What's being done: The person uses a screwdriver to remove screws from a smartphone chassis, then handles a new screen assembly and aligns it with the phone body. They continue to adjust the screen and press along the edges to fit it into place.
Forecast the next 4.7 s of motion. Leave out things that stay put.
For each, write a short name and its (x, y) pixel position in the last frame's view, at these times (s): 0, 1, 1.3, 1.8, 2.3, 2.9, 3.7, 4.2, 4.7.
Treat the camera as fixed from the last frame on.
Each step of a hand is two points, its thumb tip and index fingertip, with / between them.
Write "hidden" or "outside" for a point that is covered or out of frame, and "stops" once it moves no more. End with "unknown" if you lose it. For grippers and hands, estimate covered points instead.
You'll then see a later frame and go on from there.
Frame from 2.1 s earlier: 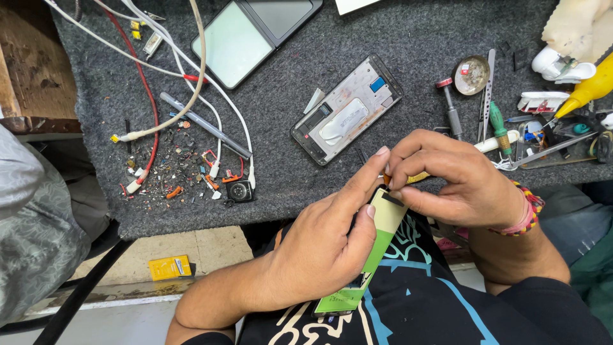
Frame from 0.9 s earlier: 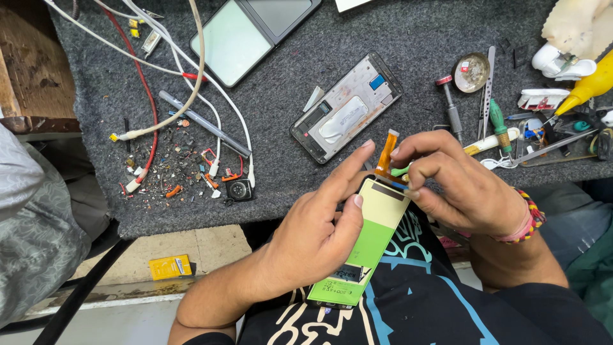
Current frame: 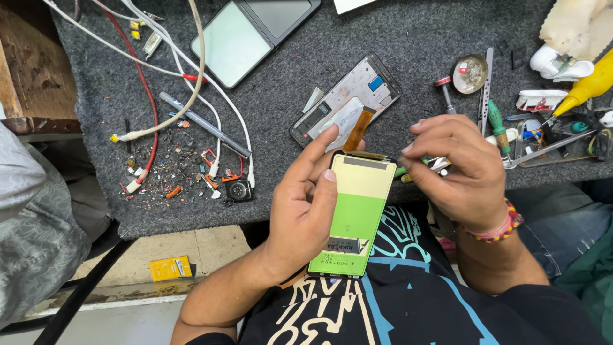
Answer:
phone screen assembly with green backing: (351, 216) (355, 222) (351, 223) (348, 221) (344, 194) (346, 189) (362, 130) (317, 105) (298, 86)
left hand: (333, 173)/(336, 128) (343, 184)/(358, 176) (335, 184)/(354, 175) (342, 172)/(338, 145) (328, 136)/(329, 122) (339, 115)/(352, 107) (377, 168)/(340, 79) (361, 147)/(310, 59) (343, 134)/(281, 39)
right hand: (406, 160)/(413, 150) (378, 181)/(381, 167) (373, 189)/(375, 170) (380, 213)/(387, 179) (401, 150)/(416, 135) (382, 169)/(382, 158) (394, 155)/(400, 141) (377, 161)/(395, 137) (365, 169)/(385, 121)

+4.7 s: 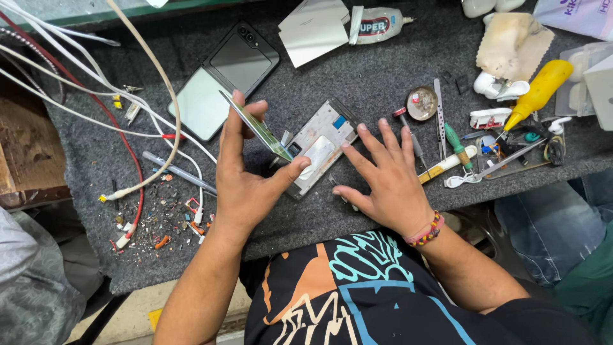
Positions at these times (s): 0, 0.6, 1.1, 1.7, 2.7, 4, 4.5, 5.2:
phone screen assembly with green backing: (258, 127) (283, 135) (299, 149) (303, 153) (322, 145) (316, 149) stops
open smartphone chassis: (317, 149) (313, 166) (317, 158) (317, 159) (329, 174) (283, 168) stops
left hand: (306, 163)/(235, 92) (312, 174)/(269, 103) (317, 184)/(288, 109) (320, 192)/(296, 112) (321, 188)/(305, 121) (317, 202)/(311, 130) (319, 199)/(308, 125) (318, 196)/(303, 119)
right hand: (338, 191)/(348, 146) (339, 199)/(344, 146) (345, 183)/(346, 138) (345, 182)/(346, 135) (346, 175)/(356, 133) (325, 177)/(317, 139) (322, 175)/(319, 135) (337, 161)/(326, 135)

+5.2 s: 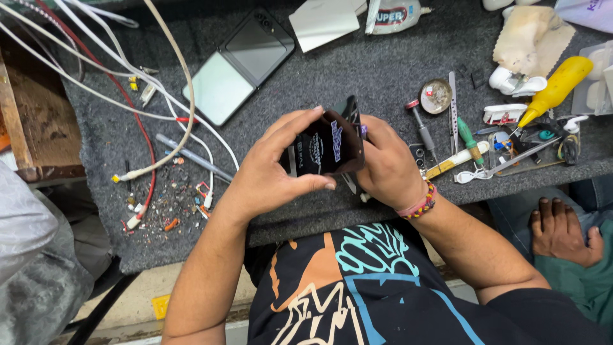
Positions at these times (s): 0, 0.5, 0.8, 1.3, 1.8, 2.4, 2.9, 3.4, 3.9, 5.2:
phone screen assembly with green backing: (328, 144) (328, 143) (328, 144) (329, 148) (329, 149) (330, 149) (336, 148) (317, 141) (309, 159) (298, 154)
perforated metal tweezers: (453, 113) (453, 113) (453, 113) (453, 113) (453, 113) (453, 113) (453, 113) (453, 113) (450, 105) (422, 130)
left hand: (331, 189)/(320, 110) (332, 191)/(320, 110) (332, 196)/(319, 110) (332, 200)/(322, 112) (333, 196)/(320, 112) (334, 196)/(322, 113) (331, 190)/(322, 120) (323, 187)/(308, 107) (313, 199)/(303, 124) (308, 199)/(292, 118)
right hand: (351, 155)/(342, 128) (375, 128)/(381, 114) (350, 165)/(343, 145) (338, 176)/(334, 143) (334, 177)/(334, 123) (334, 175)/(335, 125) (346, 163)/(345, 138) (361, 150)/(360, 135) (431, 128)/(443, 108) (391, 140)/(401, 127)

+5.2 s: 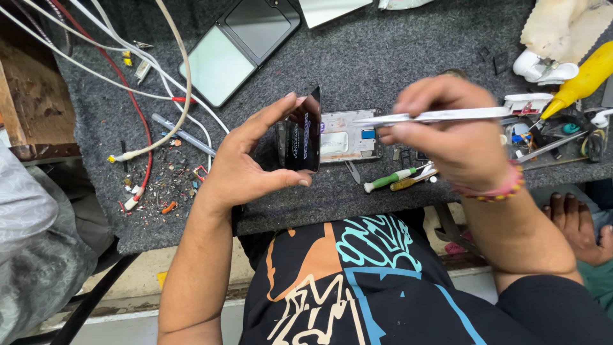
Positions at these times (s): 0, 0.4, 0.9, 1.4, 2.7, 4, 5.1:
phone screen assembly with green backing: (300, 136) (305, 139) (311, 137) (322, 135) (332, 158) (334, 188) (334, 113)
perforated metal tweezers: (436, 116) (375, 108) (369, 117) (372, 116) (342, 115) (373, 95) (373, 95)
left hand: (308, 184)/(294, 97) (309, 186)/(297, 98) (314, 183)/(299, 100) (324, 180)/(306, 99) (316, 184)/(322, 120) (331, 199)/(331, 191) (334, 166)/(309, 68)
right hand: (401, 126)/(413, 111) (339, 117)/(346, 112) (340, 125)/(346, 117) (341, 128)/(350, 115) (359, 143)/(330, 121) (336, 156)/(329, 133) (343, 139)/(328, 130)

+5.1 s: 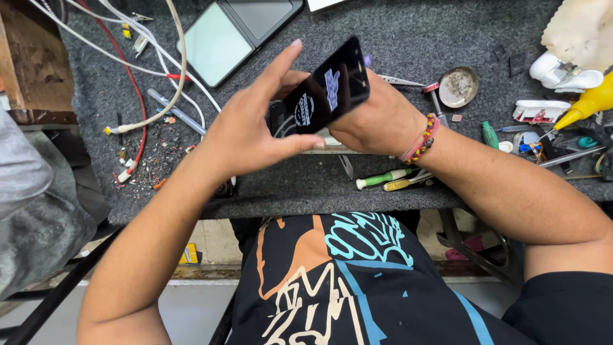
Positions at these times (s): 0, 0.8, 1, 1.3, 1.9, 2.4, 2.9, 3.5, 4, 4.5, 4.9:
phone screen assembly with green backing: (321, 94) (312, 115) (302, 135) (294, 138) (309, 134) (319, 135) (292, 136) (282, 131) (289, 132) (293, 132) (294, 131)
left hand: (319, 151)/(297, 44) (303, 161)/(297, 53) (299, 174)/(287, 74) (295, 174)/(272, 76) (302, 173)/(289, 71) (307, 172)/(306, 79) (294, 172)/(265, 74) (289, 174)/(243, 76) (290, 174)/(246, 75) (292, 173)/(252, 75) (294, 173)/(252, 72)
right hand: (334, 123)/(318, 112) (348, 115)/(341, 100) (334, 138)/(321, 121) (324, 138)/(317, 120) (331, 142)/(309, 106) (331, 142)/(312, 106) (329, 154)/(323, 121) (318, 138)/(305, 118) (319, 129)/(311, 116) (322, 140)/(314, 118) (321, 152)/(314, 130)

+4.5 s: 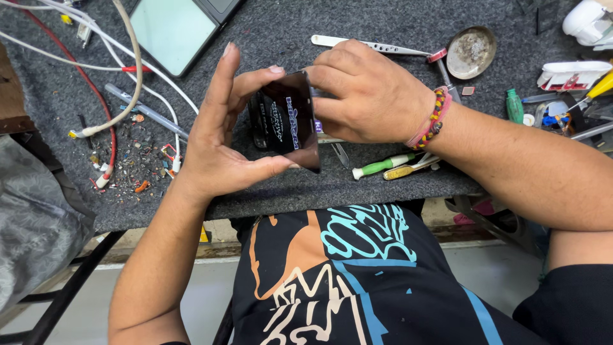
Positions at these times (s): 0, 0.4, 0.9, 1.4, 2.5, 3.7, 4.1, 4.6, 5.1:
phone screen assembly with green backing: (287, 121) (288, 119) (292, 115) (292, 111) (295, 102) (305, 97) (302, 97) (317, 111) (315, 114)
left hand: (290, 164)/(230, 56) (292, 165)/(230, 52) (295, 166)/(235, 47) (294, 164)/(234, 43) (300, 162)/(237, 37) (303, 158)/(247, 34) (302, 158)/(242, 32) (312, 158)/(279, 45) (310, 157)/(277, 44)
right hand: (323, 122)/(312, 99) (323, 136)/(313, 112) (328, 130)/(308, 103) (333, 113)/(311, 101) (329, 122)/(325, 105) (323, 110)/(311, 99) (337, 110)/(326, 98) (337, 110)/(327, 84) (334, 138)/(321, 97)

